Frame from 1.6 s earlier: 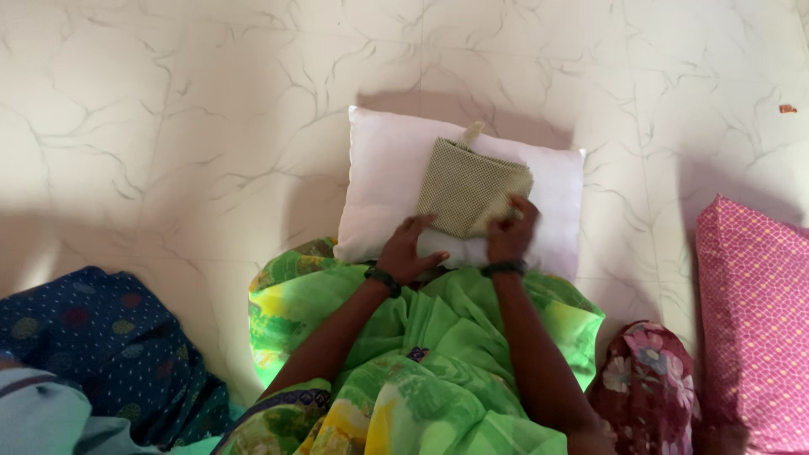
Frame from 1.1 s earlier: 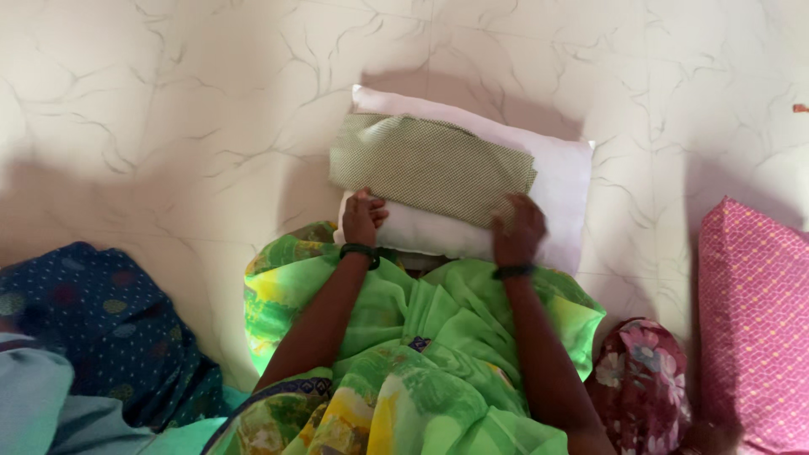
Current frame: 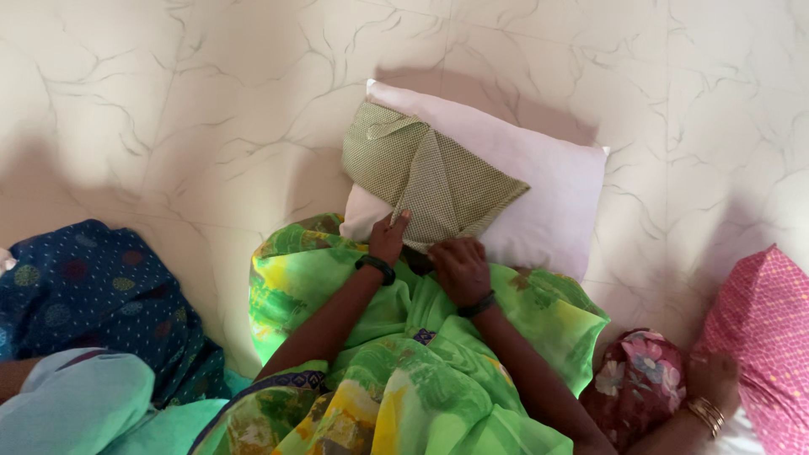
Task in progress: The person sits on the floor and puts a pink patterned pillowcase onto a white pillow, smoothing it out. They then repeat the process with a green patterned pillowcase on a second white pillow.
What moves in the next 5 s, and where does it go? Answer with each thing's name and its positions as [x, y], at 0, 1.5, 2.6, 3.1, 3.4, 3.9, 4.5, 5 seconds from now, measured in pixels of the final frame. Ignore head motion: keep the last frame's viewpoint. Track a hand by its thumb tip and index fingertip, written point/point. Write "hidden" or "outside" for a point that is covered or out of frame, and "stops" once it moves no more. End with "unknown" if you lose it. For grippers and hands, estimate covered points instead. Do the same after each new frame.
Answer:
green checked pillowcase: [430, 177] [442, 192] [275, 107] [216, 49] [222, 44] [259, 66] [297, 103] [297, 103]
white pillow: [480, 185] [480, 185] [480, 185] [458, 167] [530, 174] [568, 183] [571, 179] [566, 187]
left hand: [406, 212]/[414, 212] [298, 202]/[310, 208] outside/[6, 34] [329, 163]/[311, 151] [305, 169]/[285, 144] [392, 200]/[365, 165] [438, 222]/[432, 210] [462, 224]/[454, 206]
right hand: [440, 257]/[435, 243] [592, 223]/[585, 222] [468, 231]/[464, 222] [406, 205]/[412, 167] [473, 189]/[490, 156] [510, 187]/[535, 159] [536, 134]/[584, 101] [481, 227]/[499, 154]

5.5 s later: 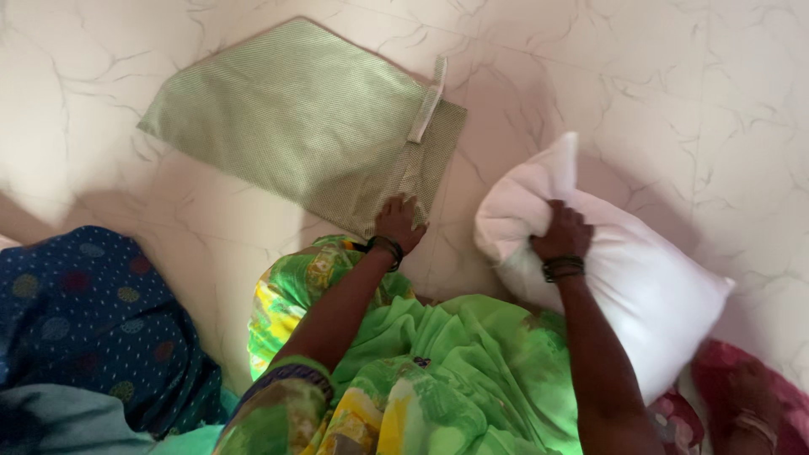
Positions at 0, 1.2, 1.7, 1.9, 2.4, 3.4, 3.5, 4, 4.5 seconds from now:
green checked pillowcase: [313, 121] [373, 126] [378, 131] [374, 134] [378, 132] [377, 131] [380, 130] [367, 114] [386, 137]
white pillow: [604, 263] [620, 261] [595, 234] [569, 250] [577, 263] [576, 265] [578, 266] [557, 232] [572, 241]
left hand: [429, 227]/[420, 201] [373, 152]/[352, 123] [410, 233]/[411, 204] [386, 222]/[383, 206] [404, 232]/[413, 209] [396, 211]/[394, 204] [398, 201]/[397, 197] [402, 181]/[399, 178] [441, 223]/[440, 214]
right hand: [535, 238]/[553, 203] [547, 233]/[572, 198] [568, 236]/[576, 184] [532, 257]/[515, 206] [523, 262]/[512, 216] [524, 265]/[507, 220] [525, 261]/[507, 220] [491, 250]/[464, 240] [494, 199]/[488, 167]

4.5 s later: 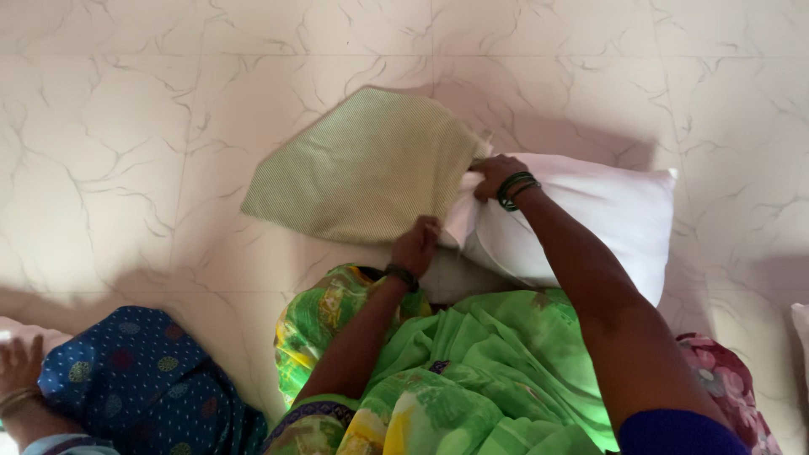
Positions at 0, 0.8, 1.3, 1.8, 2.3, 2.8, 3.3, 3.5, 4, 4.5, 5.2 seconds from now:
green checked pillowcase: [367, 167] [376, 184] [376, 177] [386, 193] [378, 191] [362, 185] [352, 203] [351, 202] [416, 196] [421, 184] [421, 182]
white pillow: [566, 221] [567, 220] [589, 297] [584, 295] [569, 286] [534, 294] [529, 305] [537, 307] [545, 309] [530, 296] [552, 286]
left hand: [437, 233]/[435, 225] [450, 251]/[439, 241] [433, 224]/[424, 220] [475, 271]/[470, 263] [461, 274]/[453, 262] [431, 189]/[417, 172] [505, 189]/[508, 181] [461, 168]/[458, 140] [521, 233]/[514, 229] [422, 253]/[406, 231] [423, 246]/[416, 245]
right hand: [482, 200]/[470, 171] [521, 237]/[494, 208] [505, 236]/[470, 188] [466, 230]/[471, 206] [518, 173]/[554, 148] [472, 228]/[486, 191] [447, 265]/[448, 243] [452, 270]/[449, 231] [457, 262]/[458, 233] [505, 219]/[509, 211] [461, 265]/[450, 238]

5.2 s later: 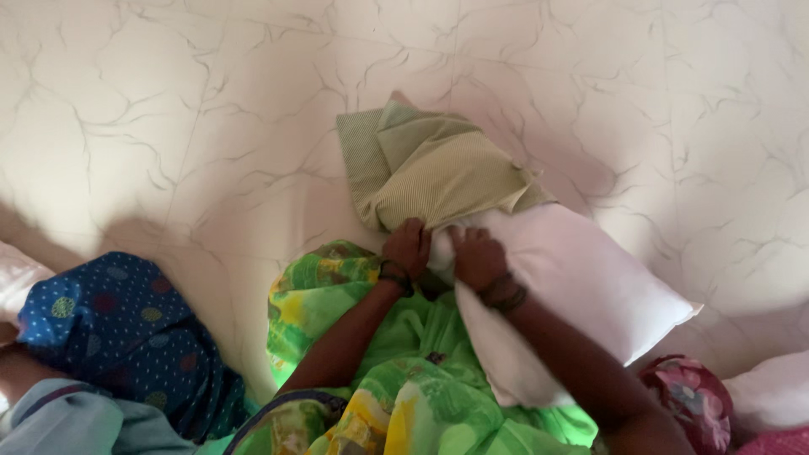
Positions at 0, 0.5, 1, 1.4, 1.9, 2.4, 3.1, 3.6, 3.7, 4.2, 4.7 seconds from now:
green checked pillowcase: [432, 167] [454, 159] [413, 190] [411, 191] [410, 171] [436, 196] [428, 174] [429, 165] [428, 165] [429, 170] [420, 214]
white pillow: [546, 281] [556, 276] [529, 280] [523, 281] [510, 298] [518, 308] [527, 280] [520, 262] [507, 263] [513, 274] [541, 273]
left hand: [426, 230]/[419, 229] [450, 256]/[441, 249] [453, 276]/[447, 273] [456, 274]/[444, 271] [467, 214]/[469, 177] [492, 276]/[508, 255] [425, 243]/[418, 241] [425, 244]/[414, 234] [423, 247]/[411, 234] [453, 254]/[448, 252] [491, 345]/[483, 333]
right hand: [460, 252]/[453, 224] [506, 217]/[506, 199] [465, 253]/[459, 235] [529, 198]/[556, 205] [481, 286]/[491, 265] [502, 263]/[511, 254] [444, 292]/[460, 248] [484, 226]/[481, 208] [492, 215]/[492, 198] [489, 278]/[487, 228] [450, 295]/[462, 254]

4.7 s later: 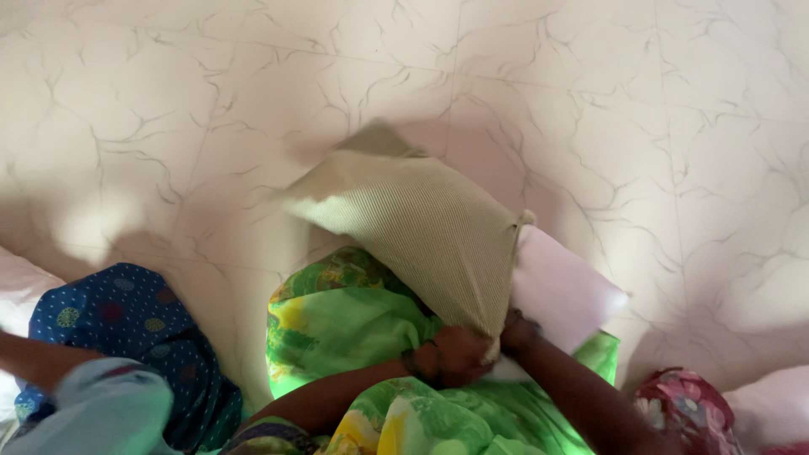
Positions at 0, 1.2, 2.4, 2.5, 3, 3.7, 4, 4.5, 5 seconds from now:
green checked pillowcase: [417, 221] [383, 202] [458, 189] [468, 185] [469, 178] [457, 193] [421, 191] [378, 162] [392, 170]
white pillow: [537, 278] [475, 290] [486, 310] [489, 291] [492, 276] [552, 288] [522, 277] [410, 260] [389, 257]
left hand: [489, 352]/[481, 340] [459, 364]/[446, 356] [467, 282]/[483, 260] [436, 266]/[440, 237] [412, 254]/[416, 248] [492, 304]/[508, 277] [472, 319]/[475, 310] [367, 242]/[360, 227] [421, 289]/[422, 261]
right hand: [447, 301]/[459, 260] [490, 266]/[495, 229] [521, 273]/[529, 263] [542, 259]/[549, 251] [507, 287]/[525, 256] [484, 301]/[486, 271] [427, 263]/[427, 239] [467, 247]/[482, 227] [467, 242]/[475, 239]

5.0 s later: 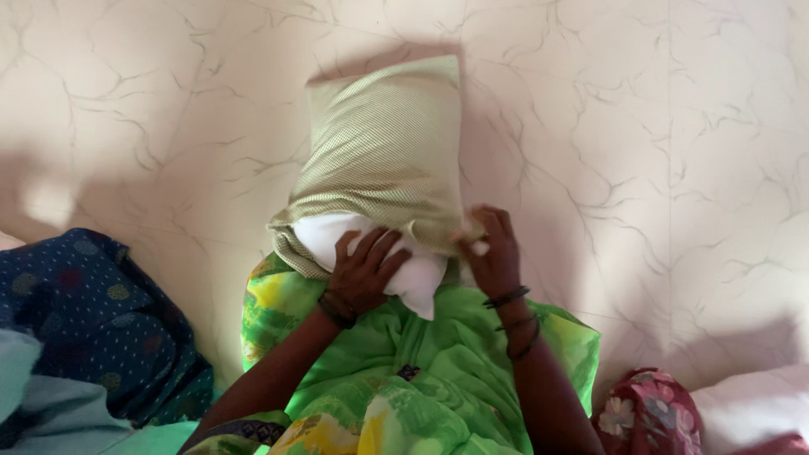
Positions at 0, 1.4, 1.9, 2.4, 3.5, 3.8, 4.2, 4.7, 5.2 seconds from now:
green checked pillowcase: [382, 149] [410, 187] [487, 183] [492, 187] [429, 146] [430, 160] [428, 163] [429, 155] [426, 164]
white pillow: [373, 243] [410, 190] [485, 202] [490, 202] [429, 156] [430, 163] [428, 163] [429, 155] [426, 161]
left hand: [405, 278]/[407, 249] [441, 259]/[442, 225] [441, 273]/[443, 247] [417, 247]/[405, 260] [379, 243]/[367, 254] [389, 273]/[378, 269] [429, 300]/[425, 296] [401, 281]/[399, 266] [357, 268]/[363, 263]
right hand: [456, 231]/[465, 228] [414, 289]/[406, 291] [593, 251]/[579, 273] [580, 274]/[584, 283] [429, 240]/[427, 220] [490, 285]/[500, 281] [476, 284]/[482, 273] [421, 293]/[418, 265] [512, 282]/[513, 267]

